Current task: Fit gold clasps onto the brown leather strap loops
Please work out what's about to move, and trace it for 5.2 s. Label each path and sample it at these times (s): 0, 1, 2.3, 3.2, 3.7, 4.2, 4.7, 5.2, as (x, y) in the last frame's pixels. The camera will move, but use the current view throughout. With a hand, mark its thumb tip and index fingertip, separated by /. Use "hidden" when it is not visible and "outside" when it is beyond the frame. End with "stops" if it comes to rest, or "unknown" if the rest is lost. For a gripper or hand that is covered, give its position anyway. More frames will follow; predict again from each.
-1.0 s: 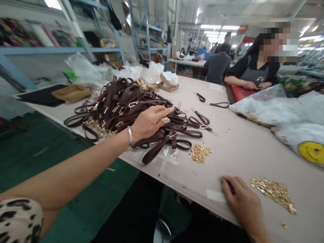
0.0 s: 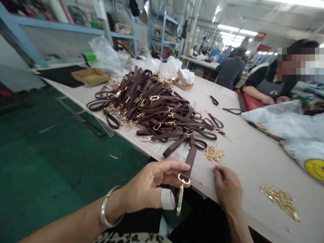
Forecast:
brown leather strap loop with gold clasp: (190, 162) (209, 168) (218, 175) (210, 178) (214, 175) (214, 174) (218, 176) (220, 179)
small gold rivet cap: hidden hidden hidden hidden (227, 191) (203, 191) (204, 193) (207, 196)
left hand: (180, 204)/(189, 168) (194, 175)/(199, 179) (196, 190)/(207, 185) (207, 195)/(203, 189) (203, 191)/(204, 188) (198, 193)/(203, 193) (195, 195)/(204, 195) (199, 199)/(207, 199)
right hand: (217, 173)/(218, 171) (221, 183)/(221, 181) (202, 188)/(205, 191) (248, 192)/(243, 189) (229, 192)/(231, 190) (208, 195)/(206, 195) (206, 197)/(212, 198) (209, 196)/(217, 197)

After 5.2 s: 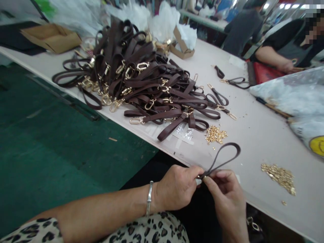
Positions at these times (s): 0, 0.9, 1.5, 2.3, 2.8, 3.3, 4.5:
brown leather strap loop with gold clasp: (158, 116) (159, 113) (154, 93) (199, 143) (205, 154) (213, 162) (213, 165)
left hand: (195, 181)/(204, 181) (153, 118)/(152, 112) (151, 108)/(152, 109) (190, 166)/(197, 156) (187, 175)/(197, 174) (186, 182)/(202, 174) (203, 184)/(202, 177)
right hand: (207, 178)/(215, 178) outside (210, 155)/(209, 148) (199, 178)/(200, 176) (195, 174)/(193, 172) (196, 178)/(200, 180) (287, 214)/(280, 201)

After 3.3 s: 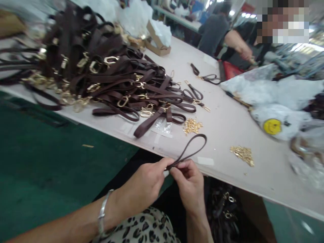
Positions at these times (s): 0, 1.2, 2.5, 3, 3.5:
left hand: (165, 173)/(180, 163) (181, 172)/(180, 166) (177, 173)/(178, 169) (179, 176)/(176, 170) (179, 178)/(176, 172)
right hand: (174, 168)/(177, 169) (250, 184)/(245, 175) (182, 183)/(179, 184) (182, 184)/(178, 179) (183, 182)/(179, 175)

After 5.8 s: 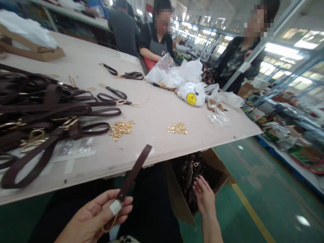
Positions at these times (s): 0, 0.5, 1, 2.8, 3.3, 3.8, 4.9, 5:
brown leather strap loop with gold clasp: (133, 177) (121, 174) (105, 167) (103, 159) hidden hidden hidden hidden
brown leather strap loop with gold clasp: (33, 159) (33, 159) (33, 159) (33, 159) (33, 159) (38, 163) (37, 149) (44, 156)
left hand: (128, 206)/(121, 195) (107, 198)/(111, 194) (94, 186)/(101, 188) (80, 207)/(96, 191) (33, 167)/(56, 153) (44, 143)/(67, 139) (26, 188)/(47, 170) (33, 192)/(52, 171)
right hand: (199, 179)/(200, 177) (171, 136)/(170, 133) (169, 133)/(167, 132) (97, 187)/(109, 175) unknown

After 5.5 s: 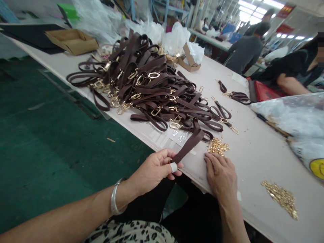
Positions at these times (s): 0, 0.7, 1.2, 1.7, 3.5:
brown leather strap loop with gold clasp: (190, 145) (191, 148) (197, 152) (199, 156) hidden
left hand: (182, 166)/(180, 160) (181, 169)/(182, 162) (191, 177)/(193, 169) (187, 180)/(196, 173) unknown
right hand: (207, 159)/(206, 154) (206, 165)/(204, 158) (197, 177)/(196, 172) (190, 179)/(190, 175) (267, 183)/(261, 178)

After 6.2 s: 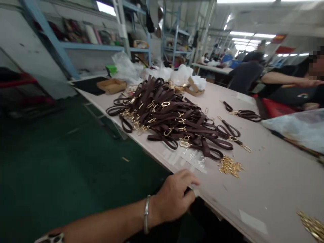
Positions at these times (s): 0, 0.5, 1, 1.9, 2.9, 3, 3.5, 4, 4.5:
brown leather strap loop with gold clasp: (168, 141) (170, 140) (158, 112) (199, 161) (211, 178) (213, 180) (240, 196) (254, 211) (220, 200)
left hand: (193, 192)/(200, 187) (162, 138)/(167, 138) (159, 119)/(159, 119) (197, 169)/(197, 166) (202, 186)/(209, 189) (204, 188)/(211, 190) (210, 213)/(216, 194) (204, 213)/(212, 210) (212, 217)/(205, 219)

